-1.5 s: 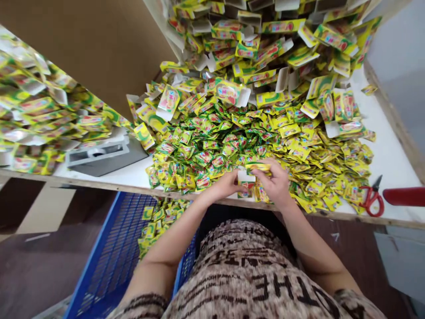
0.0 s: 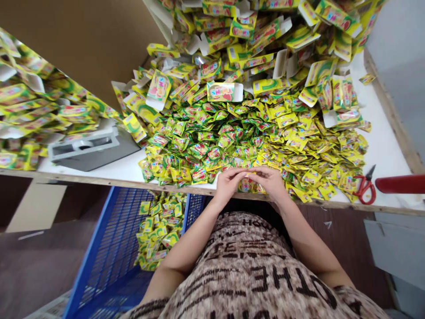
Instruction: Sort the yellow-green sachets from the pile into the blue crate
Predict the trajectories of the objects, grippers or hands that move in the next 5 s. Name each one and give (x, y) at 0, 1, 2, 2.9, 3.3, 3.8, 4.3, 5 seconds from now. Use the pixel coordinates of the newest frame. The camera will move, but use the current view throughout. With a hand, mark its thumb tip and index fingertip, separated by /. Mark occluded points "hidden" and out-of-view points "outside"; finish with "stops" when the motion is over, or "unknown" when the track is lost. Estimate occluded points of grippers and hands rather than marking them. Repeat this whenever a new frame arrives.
small yellow-green carton: (224, 91) (224, 91) (224, 91) (238, 166) (240, 176) (237, 176) (235, 182) (237, 178)
small bunch of yellow-green sachets: hidden hidden (253, 151) (249, 155) (244, 167) hidden hidden hidden
left hand: (246, 173)/(247, 169) (246, 186)/(250, 177) (198, 160)/(201, 157) (239, 176)/(234, 158) (246, 180)/(242, 173) (243, 182)/(239, 175) (235, 184)/(241, 175) (232, 171)/(233, 167)
right hand: (249, 176)/(249, 172) (260, 178)/(254, 174) (250, 153)/(256, 148) (248, 157)/(246, 151) (247, 170)/(241, 166) (235, 175)/(233, 177) (241, 182)/(241, 182) (241, 170)/(240, 166)

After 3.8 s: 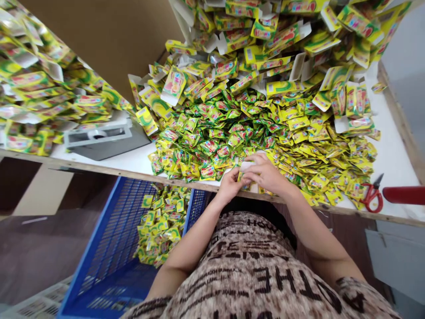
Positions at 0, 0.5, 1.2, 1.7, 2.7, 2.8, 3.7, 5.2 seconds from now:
small yellow-green carton: (246, 175) (245, 180) (246, 177) (245, 177) (244, 182) (235, 180) hidden hidden
small bunch of yellow-green sachets: hidden hidden hidden hidden hidden hidden (252, 175) (249, 186)
left hand: (252, 181)/(248, 174) (245, 182)/(251, 174) (242, 169)/(243, 165) (244, 168)/(244, 163) (244, 180)/(247, 174) (229, 174)/(230, 167) (255, 175)/(251, 169) (244, 83)/(248, 78)
right hand: (245, 173)/(243, 175) (251, 180)/(250, 180) (251, 169)/(250, 165) (250, 166)/(248, 165) (253, 174)/(249, 173) (258, 160)/(255, 160) (255, 184)/(254, 172) (252, 190)/(246, 187)

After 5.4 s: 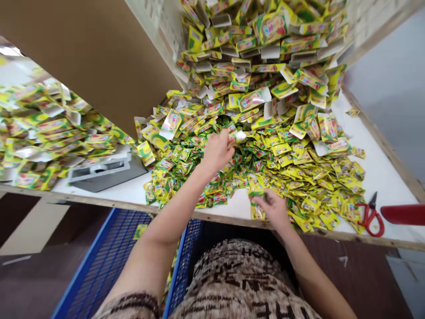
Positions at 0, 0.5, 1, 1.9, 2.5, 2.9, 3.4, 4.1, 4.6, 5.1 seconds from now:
small yellow-green carton: (236, 137) (242, 187) (245, 194) (245, 209) (244, 207) (244, 209) (244, 208) (234, 208) hidden hidden
small bunch of yellow-green sachets: (256, 195) (249, 183) (246, 188) hidden hidden hidden hidden hidden hidden hidden
left hand: (229, 148)/(231, 143) (241, 195)/(237, 179) (245, 199)/(242, 191) (241, 199)/(245, 198) (243, 196)/(245, 192) (244, 203)/(246, 199) (243, 201)/(245, 197) (232, 206)/(234, 199) (154, 244)/(154, 244) (216, 149)/(215, 144)
right hand: (254, 199)/(255, 196) (246, 190)/(245, 190) (247, 191)/(244, 188) (250, 199)/(249, 199) (246, 197)/(245, 196) (246, 201)/(246, 199) (246, 201)/(247, 200) (245, 187)/(242, 186) (233, 164)/(224, 156) (233, 172)/(231, 152)

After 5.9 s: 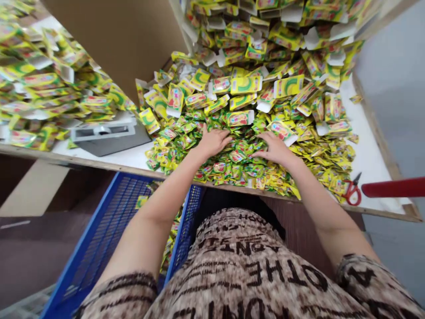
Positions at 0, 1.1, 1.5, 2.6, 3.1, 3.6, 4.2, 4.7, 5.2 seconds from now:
white plastic crate: (276, 16) (276, 16) outside outside outside outside outside outside outside
left hand: (231, 139)/(232, 135) (272, 144)/(266, 135) outside unknown
right hand: (250, 156)/(253, 138) (294, 147)/(297, 129) outside (354, 19)/(378, 8) unknown

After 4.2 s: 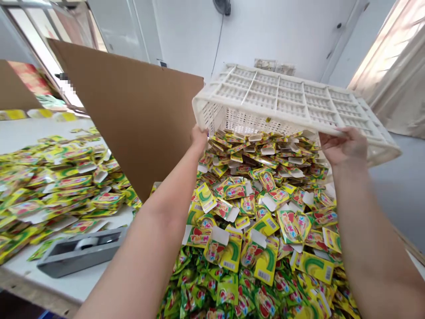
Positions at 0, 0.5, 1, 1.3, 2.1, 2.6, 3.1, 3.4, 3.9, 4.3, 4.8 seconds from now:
white plastic crate: (289, 113) (281, 113) (268, 165) stops
small yellow-green carton: hidden hidden outside outside outside (242, 299) (241, 308) stops
left hand: (207, 130)/(204, 128) (210, 147)/(202, 141) (230, 286)/(234, 277) outside outside (252, 317)/(237, 283) outside outside outside outside outside
right hand: (337, 128)/(346, 125) (360, 116)/(344, 121) (286, 295)/(285, 293) outside/(312, 317) outside outside outside outside outside outside outside

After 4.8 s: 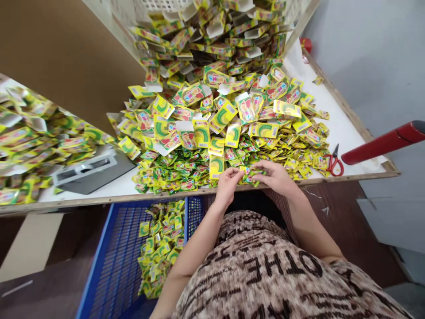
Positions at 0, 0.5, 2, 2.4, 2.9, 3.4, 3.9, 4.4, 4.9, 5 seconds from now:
small yellow-green carton: (216, 167) (216, 167) (220, 168) (220, 169) (221, 173) (224, 177) (220, 175) (221, 177) stops
small bunch of yellow-green sachets: (248, 173) (233, 177) (225, 162) (223, 163) hidden hidden hidden hidden hidden hidden
left hand: (245, 171)/(241, 174) (234, 184)/(232, 175) (221, 168)/(215, 159) (227, 172)/(221, 168) (222, 175)/(221, 169) (219, 174)/(222, 170) (216, 169)/(216, 165) (219, 174)/(220, 172) (221, 181)/(223, 176) (221, 180)/(224, 174)
right hand: (254, 176)/(252, 169) (233, 180)/(232, 176) (222, 165)/(219, 162) (224, 167)/(219, 163) (218, 171)/(219, 173) (224, 175)/(228, 172) (220, 168)/(219, 167) (221, 171)/(220, 171) (228, 176)/(224, 170) (227, 169)/(224, 163)

